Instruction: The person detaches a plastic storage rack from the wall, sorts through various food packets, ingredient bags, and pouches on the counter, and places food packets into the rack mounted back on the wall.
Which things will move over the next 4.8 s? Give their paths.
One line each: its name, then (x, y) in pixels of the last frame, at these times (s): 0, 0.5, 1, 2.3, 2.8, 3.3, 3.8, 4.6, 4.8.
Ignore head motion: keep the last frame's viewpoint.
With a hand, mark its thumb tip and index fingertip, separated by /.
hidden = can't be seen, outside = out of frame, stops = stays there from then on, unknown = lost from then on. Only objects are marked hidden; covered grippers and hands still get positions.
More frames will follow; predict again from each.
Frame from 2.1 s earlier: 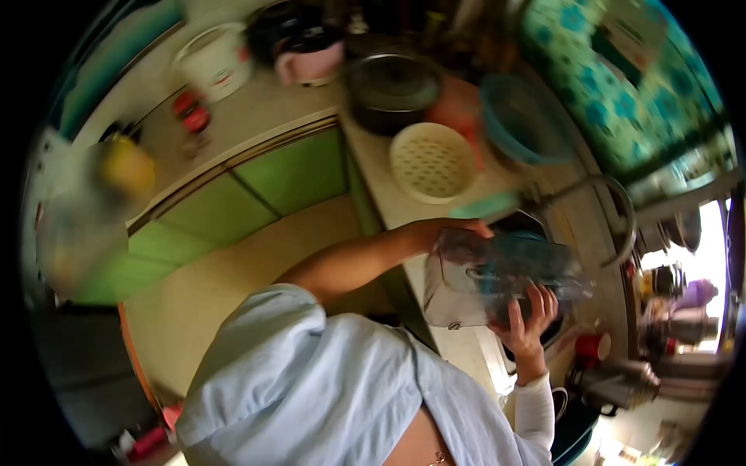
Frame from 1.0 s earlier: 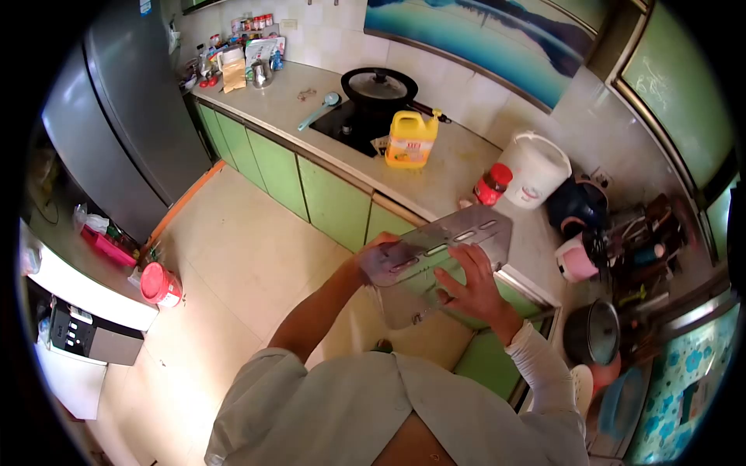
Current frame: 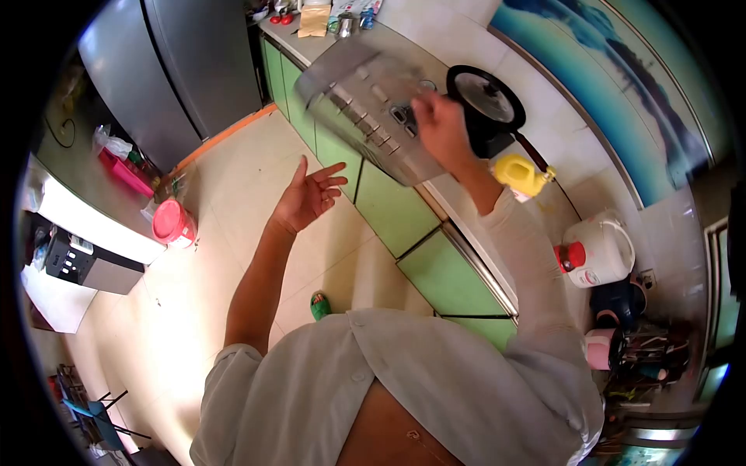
translucent gray plastic rack: (373, 111) (350, 76) (371, 45) outside outside outside stops
left hand: (311, 159)/(346, 169) (314, 80)/(315, 80) (331, 8)/(329, 16) outside outside outside stops
right hand: (416, 112)/(407, 87) (370, 60)/(367, 55) (378, 33)/(375, 32) outside outside outside outside outside outside

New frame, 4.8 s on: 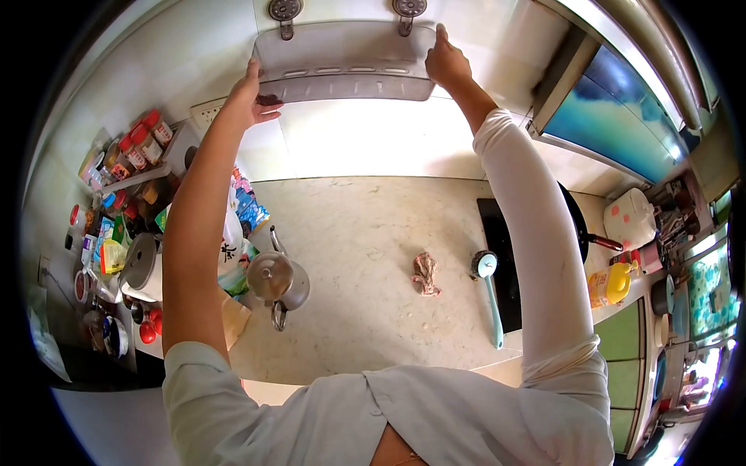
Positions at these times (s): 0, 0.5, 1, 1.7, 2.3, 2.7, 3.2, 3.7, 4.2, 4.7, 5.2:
translucent gray plastic rack: (345, 62) (346, 61) (341, 66) (343, 65) (343, 65) (343, 63) (343, 65) (337, 68) (330, 72) (323, 75) (323, 75)
small crumpled pinkish rag: (425, 274) (425, 274) (425, 274) (425, 274) (425, 274) (425, 274) (425, 274) (424, 278) (343, 271) (433, 250) (430, 254)
left hand: (256, 58)/(263, 73) (261, 50)/(266, 73) (268, 47)/(276, 55) (272, 45)/(269, 63) (254, 47)/(265, 67) (253, 66)/(281, 74) (257, 76)/(283, 76) (286, 170)/(285, 163) (279, 267)/(285, 256) (226, 309)/(228, 300) (244, 361)/(246, 363)
right hand: (436, 54)/(440, 34) (435, 45)/(437, 45) (432, 47)/(435, 48) (428, 48)/(433, 60) (430, 51)/(425, 66) (437, 48)/(418, 66) (446, 52)/(423, 69) (412, 268)/(412, 248) (353, 277)/(344, 269) (417, 263)/(419, 251) (266, 330)/(264, 327)

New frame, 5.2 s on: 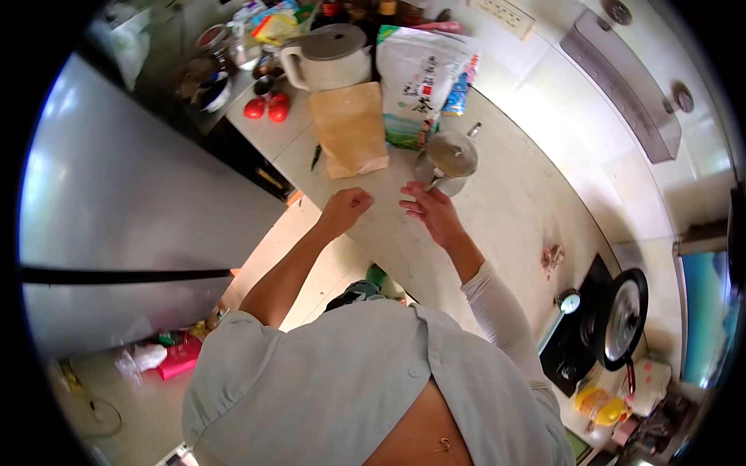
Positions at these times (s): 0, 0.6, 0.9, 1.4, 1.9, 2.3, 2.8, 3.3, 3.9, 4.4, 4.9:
stainless steel teapot: (446, 161) (483, 186) (495, 207) (495, 207) (495, 207) (495, 207) (493, 186) (514, 139) stops
brown kraft paper pouch: (350, 129) (350, 129) (350, 129) (351, 122) (352, 153) (357, 156) (359, 188) (366, 183) (412, 171) (461, 121) (483, 115)
left hand: (366, 199)/(363, 201) (300, 176)/(297, 170) (310, 144)/(309, 133) (340, 126)/(344, 129) (343, 143)/(355, 124) (330, 168)/(337, 155) (322, 193)/(338, 164) (357, 177)/(389, 157) (399, 163)/(405, 161) (426, 136)/(435, 127) (428, 151)/(439, 145)
right hand: (422, 192)/(416, 189) (512, 220)/(514, 218) (474, 219)/(478, 207) (375, 139)/(388, 137) (376, 146)/(377, 132) (496, 228)/(504, 219) (506, 211)/(504, 218) (516, 184)/(525, 182) (455, 221)/(452, 218) (452, 168)/(456, 160) (477, 165)/(473, 157)

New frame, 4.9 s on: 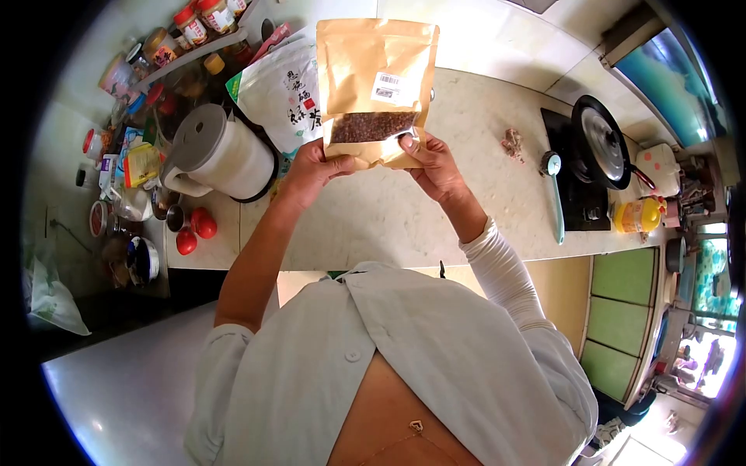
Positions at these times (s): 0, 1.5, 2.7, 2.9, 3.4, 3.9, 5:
brown kraft paper pouch: (375, 92) (405, 145) (382, 168) (380, 176) (378, 198) (378, 204) (348, 194)
left hand: (354, 163)/(356, 147) (301, 210)/(302, 193) (197, 205)/(202, 194) (149, 196)/(155, 192) (173, 127)/(172, 123) (165, 102)/(161, 97) (217, 237)/(215, 234)
right hand: (407, 139)/(395, 133) (411, 192)/(410, 186) (383, 213)/(384, 209) (381, 218)/(381, 215) (388, 225)/(394, 221) (392, 227)/(400, 219) (184, 202)/(193, 200)

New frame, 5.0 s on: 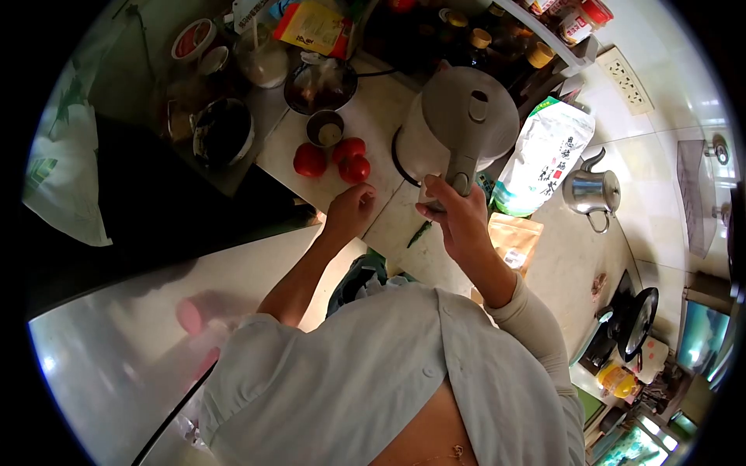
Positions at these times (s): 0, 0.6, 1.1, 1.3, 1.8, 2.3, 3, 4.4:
white electric kettle with gray lid: (456, 126) (390, 90) stops
large white and green tea bag: (543, 155) (543, 155) (543, 155) (536, 152) (561, 174) (568, 158) (561, 156) (338, 160)
left hand: (372, 199)/(371, 193) (360, 190)/(365, 181) (412, 214)/(413, 203) (491, 192)/(489, 156) (572, 165)/(564, 116) (571, 165)/(560, 125) (580, 157)/(574, 153) (304, 283)/(288, 241)
right hand: (432, 177)/(434, 178) (386, 150)/(387, 144) (575, 155)/(596, 157) (585, 138)/(589, 145) (606, 167)/(604, 159) (617, 157)/(618, 148) (601, 222)/(596, 178) (363, 212)/(356, 197)

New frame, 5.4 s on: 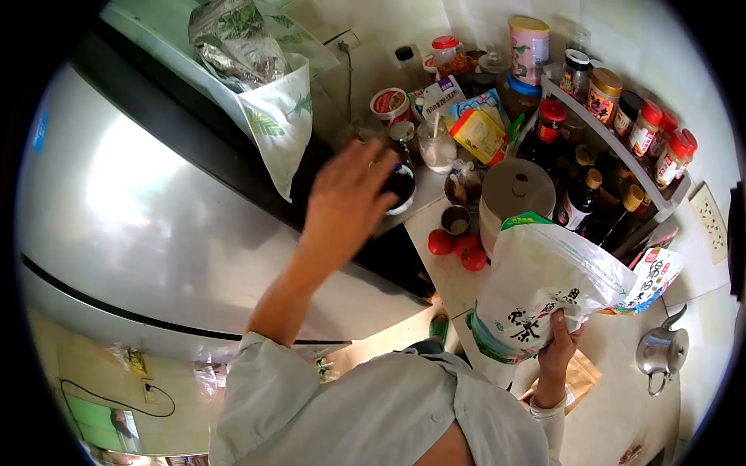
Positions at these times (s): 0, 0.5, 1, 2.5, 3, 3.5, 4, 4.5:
large white and green tea bag: (542, 288) (524, 290) (565, 288) (385, 78) (372, 55) (360, 62) (352, 68) (371, 74)
crinkled silver and green foil bag: (237, 44) (223, 39) (233, 47) (238, 60) (238, 60) (238, 60) hidden hidden
left hand: (392, 203)/(396, 158) (275, 90)/(248, 62) (283, 91)/(257, 66) (375, 77)/(367, 79) (364, 62)/(356, 46) (354, 53)/(346, 57) (352, 70)/(346, 84) (365, 82)/(365, 93)
right hand: (557, 313)/(561, 299) (541, 307)/(541, 298) (577, 312)/(581, 299) (515, 329)/(514, 320) (519, 340)/(519, 335) (522, 338)/(521, 336) (521, 342)/(523, 336) (513, 376)/(535, 370)

